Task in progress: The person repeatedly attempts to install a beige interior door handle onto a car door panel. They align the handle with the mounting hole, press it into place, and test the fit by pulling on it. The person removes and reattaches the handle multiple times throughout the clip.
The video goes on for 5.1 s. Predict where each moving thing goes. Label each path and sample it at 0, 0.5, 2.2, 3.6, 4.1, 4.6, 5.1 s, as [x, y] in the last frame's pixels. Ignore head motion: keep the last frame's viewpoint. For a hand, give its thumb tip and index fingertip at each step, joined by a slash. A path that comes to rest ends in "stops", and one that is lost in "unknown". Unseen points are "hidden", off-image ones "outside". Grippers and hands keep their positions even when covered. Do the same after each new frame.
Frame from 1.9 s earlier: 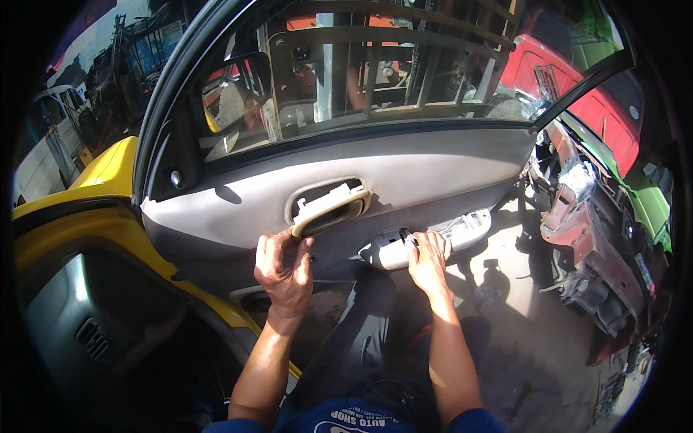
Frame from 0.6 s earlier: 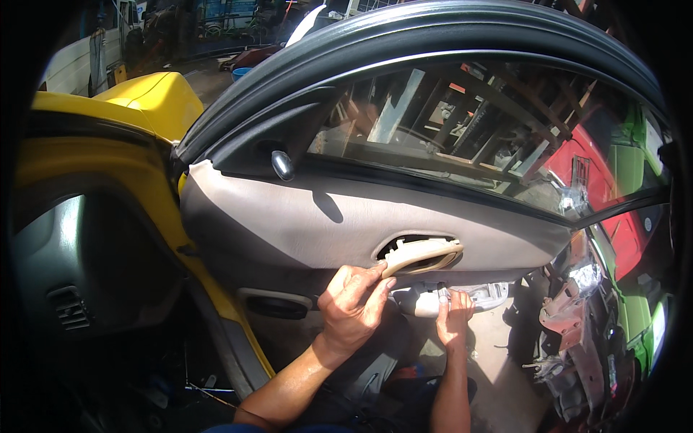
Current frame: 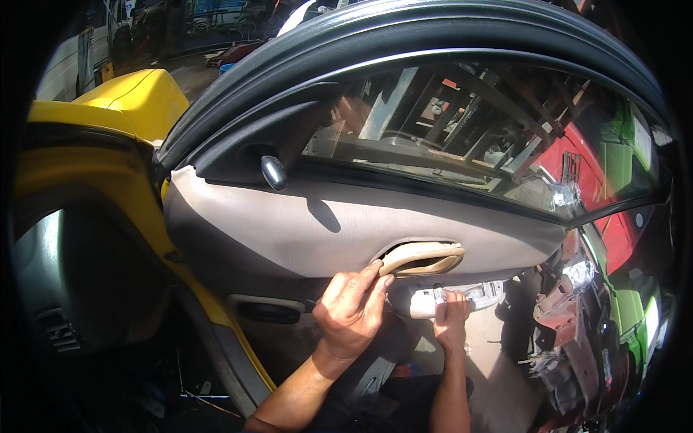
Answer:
beige interior door handle: [421, 259] [418, 256] [414, 252] [418, 238] stops
left hand: [386, 278]/[376, 263] [381, 272]/[369, 268] [375, 268]/[370, 259] [323, 258]/[352, 175] [332, 261]/[353, 179] [344, 257]/[349, 176] [345, 246]/[345, 174]
right hand: [438, 305]/[445, 292] [441, 300]/[452, 283] [435, 257]/[453, 247] [286, 317]/[307, 312] [416, 259]/[432, 242] [479, 210]/[481, 192] [452, 207]/[460, 196]

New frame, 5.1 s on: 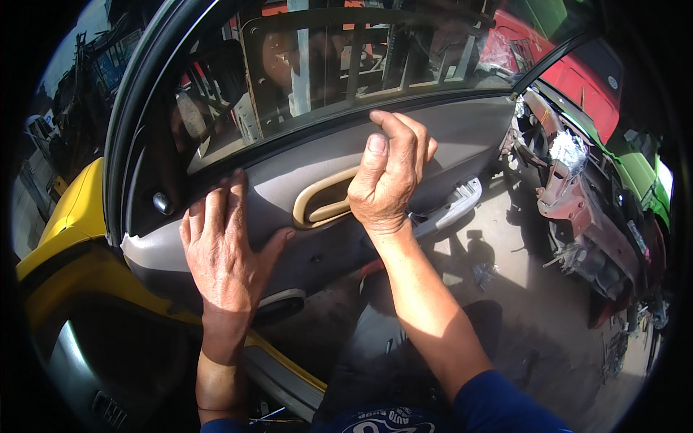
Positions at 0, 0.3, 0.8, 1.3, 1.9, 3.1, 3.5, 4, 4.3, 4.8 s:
car door with gray panel: [336, 233] [346, 229] [341, 223] [340, 221] [337, 221] [327, 222] stops
left hand: [278, 233]/[238, 173] [204, 230]/[205, 197] [244, 228]/[221, 179] [260, 215]/[267, 141] [396, 182]/[297, 80] [262, 405]/[259, 400] [248, 418]/[247, 412] outside/[220, 426] outside outside
right hand: [356, 148]/[361, 132] [230, 425]/[237, 392] [343, 295]/[363, 287] [399, 206]/[409, 206] [401, 217]/[407, 216] [444, 188]/[439, 178] [448, 185]/[444, 176] [454, 187]/[450, 178] [454, 184]/[451, 175] [459, 175]/[457, 167]

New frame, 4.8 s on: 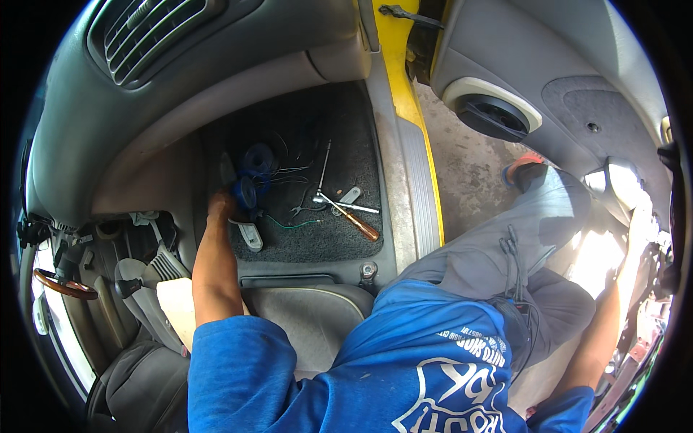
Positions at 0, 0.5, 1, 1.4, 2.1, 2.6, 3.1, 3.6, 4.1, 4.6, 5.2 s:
amber-handled screwdriver: [350, 218] [350, 218] [346, 231] [413, 249] [532, 247] [576, 258] [579, 267] [588, 269] [652, 212] [659, 204] [661, 200]
blue wire spool: [246, 195] [259, 188] [266, 196] [266, 196] [266, 196] [266, 196] [266, 196] hidden hidden hidden hidden
small screw: hidden hidden hidden hidden hidden [577, 187] [598, 197] [613, 200] hidden hidden hidden
left hand: [232, 195]/[230, 184] [270, 193]/[259, 180] [344, 233]/[349, 228] [400, 246]/[409, 228] [291, 188]/[288, 187] [569, 180]/[569, 182] [600, 176]/[598, 188] [618, 187]/[614, 194] unknown
right hand: [643, 208]/[647, 202] [641, 210]/[645, 202] [649, 208]/[653, 199] [441, 276]/[449, 251] [548, 300]/[560, 278] [576, 304]/[593, 289] [575, 312]/[598, 301] [587, 312]/[602, 301] [647, 257]/[659, 252] [657, 241]/[670, 241] [658, 241]/[666, 239]

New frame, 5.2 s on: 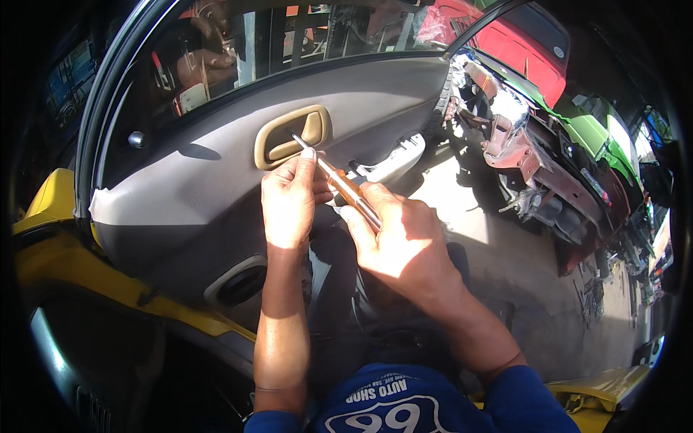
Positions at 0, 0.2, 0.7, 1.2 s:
car door with gray panel: [258, 184] [294, 176] [286, 177] [285, 176]
amber-handled screwdriver: [338, 181] [333, 181] [331, 174] [332, 166]
left hand: [301, 144]/[313, 145] [267, 106]/[262, 90] [244, 112]/[250, 87] [242, 96]/[254, 74]
right hand: [354, 217]/[361, 198] [346, 220]/[354, 198] [343, 189]/[354, 185] [338, 183]/[354, 168]

